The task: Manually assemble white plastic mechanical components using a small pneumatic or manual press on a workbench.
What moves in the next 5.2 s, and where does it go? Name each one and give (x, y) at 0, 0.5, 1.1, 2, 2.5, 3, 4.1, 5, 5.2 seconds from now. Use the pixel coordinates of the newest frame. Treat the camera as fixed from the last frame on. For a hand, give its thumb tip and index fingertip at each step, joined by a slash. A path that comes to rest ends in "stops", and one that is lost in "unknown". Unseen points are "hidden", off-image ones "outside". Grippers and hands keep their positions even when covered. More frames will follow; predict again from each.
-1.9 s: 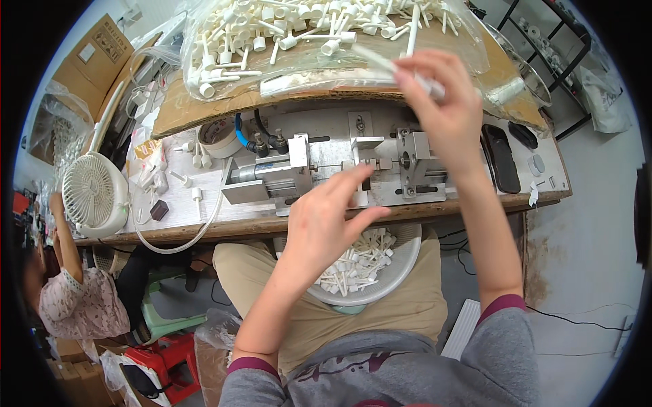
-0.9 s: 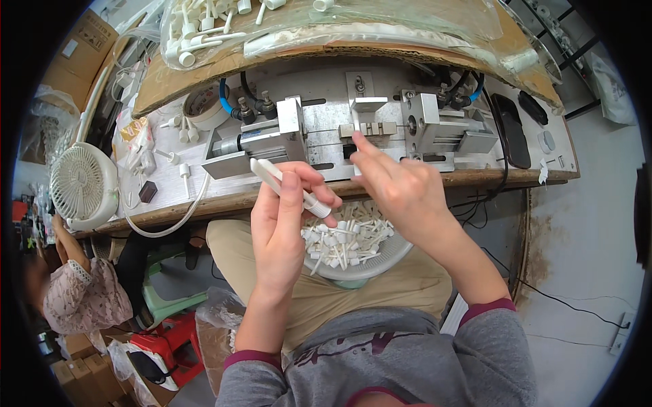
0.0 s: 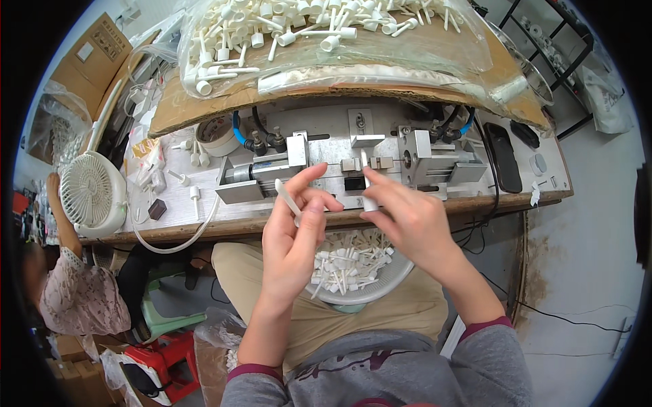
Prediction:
bunch of white plastic stemmed caps: (289, 200) (319, 182) (334, 216) (357, 157) (356, 157) (374, 219) hidden hidden hidden
white plastic stemmed cap: (367, 183) (357, 168) hidden hidden hidden hidden hidden hidden hidden
white plastic stemmed cap: hidden hidden hidden hidden hidden (447, 29) (408, 159) (361, 179) (367, 197)
white plastic stemmed cap: hidden hidden hidden hidden hidden hidden hidden (351, 97) (357, 151)
left hand: (318, 205)/(315, 168) (325, 224)/(309, 178) (332, 251)/(330, 228) (361, 210)/(362, 193) (358, 210)/(361, 192) (376, 236)/(373, 199) (364, 208)/(364, 185) (355, 104)/(348, 83) (354, 187)/(360, 162)
right hand: (370, 215)/(373, 196) (362, 211)/(362, 191) (313, 15)/outside (381, 22)/(376, 5) (413, 60)/(417, 35) (431, 45)/(440, 35) (408, 195)/(410, 167) (374, 172)/(375, 148) (406, 66)/(412, 41)

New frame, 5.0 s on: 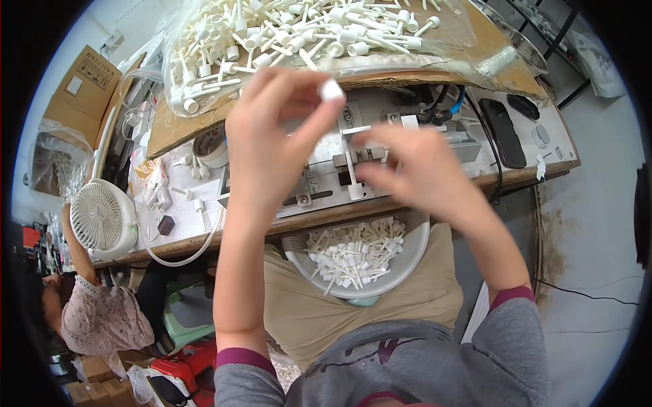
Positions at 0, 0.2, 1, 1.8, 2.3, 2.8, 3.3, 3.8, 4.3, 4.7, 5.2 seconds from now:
white plastic stemmed cap: (351, 173) (359, 190) hidden hidden hidden hidden hidden hidden hidden hidden hidden
white plastic stemmed cap: (330, 93) (344, 146) hidden hidden hidden hidden hidden hidden hidden hidden hidden
bunch of white plastic stemmed caps: hidden hidden (443, 58) (436, 165) (437, 160) (458, 170) (398, 223) (430, 183) (386, 178) (356, 149) (348, 155)
white plastic stemmed cap: hidden hidden hidden hidden (367, 193) (348, 153) (351, 185) hidden hidden hidden hidden
white plastic stemmed cap: hidden (342, 58) (342, 58) (342, 58) (342, 58) (342, 58) (342, 58) (342, 58) (342, 58) (344, 56) (308, 81)
left hand: (335, 99)/(325, 79) (346, 181)/(348, 156) (367, 200)/(363, 170) (358, 200)/(358, 181) (366, 226)/(364, 199) (359, 201)/(360, 180) (391, 255)/(390, 214) (356, 199)/(358, 181) (326, 98)/(336, 75) (334, 56)/(339, 44) (319, 92)/(302, 80)
right hand: (366, 164)/(365, 140) (386, 52)/(389, 25) (403, 69)/(399, 45) (426, 154)/(414, 146) (413, 160)/(404, 153) (425, 168)/(421, 160) (400, 205)/(390, 169) (398, 198)/(422, 138) (384, 212)/(389, 192) (361, 200)/(366, 190) (360, 204)/(357, 188)

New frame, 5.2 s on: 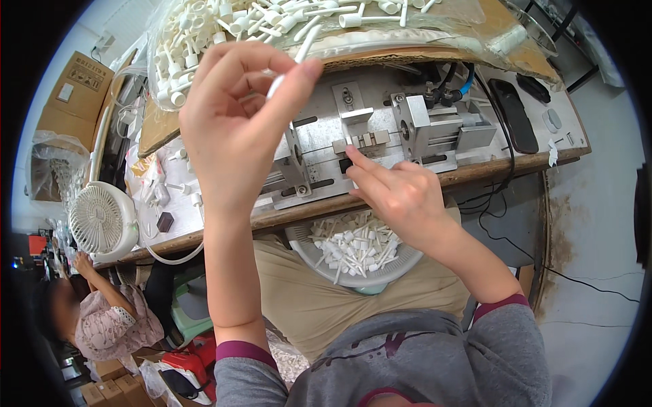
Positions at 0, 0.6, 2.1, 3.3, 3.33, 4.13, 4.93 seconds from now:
bunch of white plastic stemmed caps: (348, 140) (353, 167) hidden hidden hidden hidden hidden
white plastic stemmed cap: (295, 61) (331, 170) hidden hidden hidden hidden hidden
bunch of white plastic stemmed caps: hidden hidden outside (443, 158) (444, 159) (462, 178) (452, 211)
left hand: (308, 73)/(288, 62) (332, 197)/(329, 173) (364, 169)/(337, 112) (366, 193)/(361, 167) (370, 196)/(364, 167) (364, 189)/(360, 167) (361, 194)/(358, 170)
right hand: (364, 192)/(360, 176) (364, 26)/(366, 3) outside (427, 155)/(417, 147) (426, 157)/(415, 148) (426, 169)/(422, 150) (423, 181)/(426, 157)

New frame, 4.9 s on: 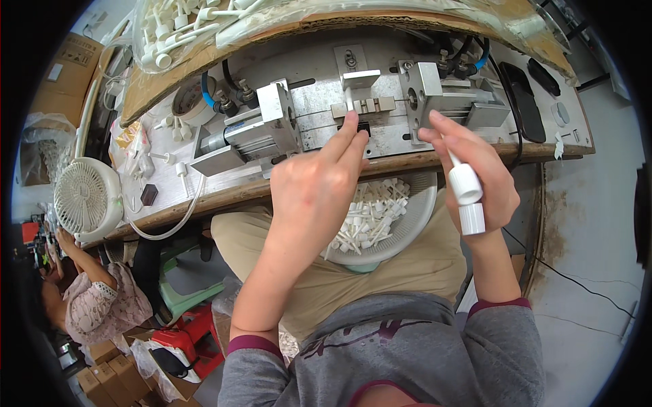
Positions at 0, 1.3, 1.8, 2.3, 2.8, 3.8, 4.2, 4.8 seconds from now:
bunch of white plastic stemmed caps: (466, 190) (393, 139) (352, 102) (349, 171) hidden hidden hidden hidden
white plastic stemmed cap: hidden hidden (252, 4) outside (322, 115) (352, 100) hidden hidden
bunch of white plastic stemmed caps: hidden hidden hidden hidden outside outside (386, 53) (431, 127)
left hand: (360, 164)/(359, 138) (346, 132)/(344, 94) (235, 14)/outside (208, 6)/outside (336, 163)/(328, 124) (362, 158)/(362, 139) (363, 148)/(321, 71) (363, 228)/(361, 177)
right hand: (433, 154)/(439, 127) (394, 176)/(400, 152) (368, 157)/(370, 147) outside outside outside (387, 38)/(362, 52) (454, 106)/(426, 117)

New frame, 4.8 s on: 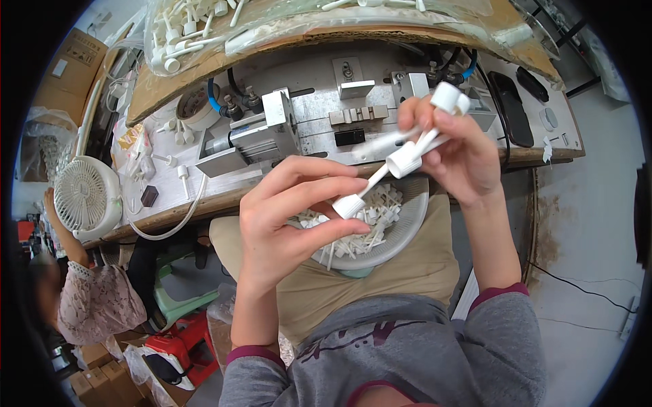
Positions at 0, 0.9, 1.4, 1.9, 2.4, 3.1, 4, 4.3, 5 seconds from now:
bunch of white plastic stemmed caps: (420, 132) (430, 142) (442, 131) (450, 138) (419, 173) (430, 163) (442, 136) (387, 137) (350, 131)
white plastic stemmed cap: (362, 193) (345, 119) hidden hidden hidden hidden hidden hidden hidden
white plastic stemmed cap: hidden hidden (374, 178) (347, 116) (350, 136) hidden hidden hidden hidden
left hand: (358, 226)/(357, 177) (378, 181)/(381, 140) (357, 204)/(347, 188) (355, 169)/(356, 147) (401, 212)/(396, 155) (355, 166)/(356, 143) (359, 165)/(358, 144) (357, 170)/(356, 149) (382, 278)/(379, 236)
right hand: (440, 112)/(415, 123) (440, 134)/(424, 136) (441, 126)/(433, 119) (439, 141)/(438, 126) (406, 180)/(409, 146) (421, 162)/(422, 148) (419, 162)/(430, 128) (391, 172)/(388, 149) (368, 161)/(367, 142)

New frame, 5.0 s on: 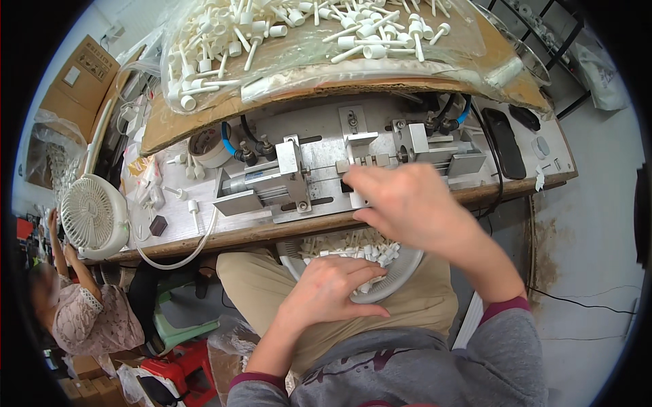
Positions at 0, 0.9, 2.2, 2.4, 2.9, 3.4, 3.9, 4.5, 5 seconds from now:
bunch of white plastic stemmed caps: hidden (333, 12) (441, 198) (437, 205) (425, 206) (444, 197) (410, 241) (392, 227) (432, 192)
white plastic stemmed cap: hidden hidden hidden hidden (368, 201) (351, 164) (349, 194) hidden hidden
left hand: (384, 312)/(380, 273) (379, 327)/(373, 288) (363, 211)/(361, 189) (360, 211)/(361, 189) (373, 239)/(373, 212) (360, 212)/(357, 189) (398, 244)/(396, 224) (365, 210)/(360, 191) (361, 203)/(355, 187)
right hand: (370, 206)/(370, 188) (348, 33)/(350, 19) (434, 157)/(422, 179) (429, 165)/(421, 186) (419, 179)/(403, 187) (434, 191)/(430, 179) (389, 224)/(391, 202) (399, 190)/(379, 184) (467, 194)/(429, 172)

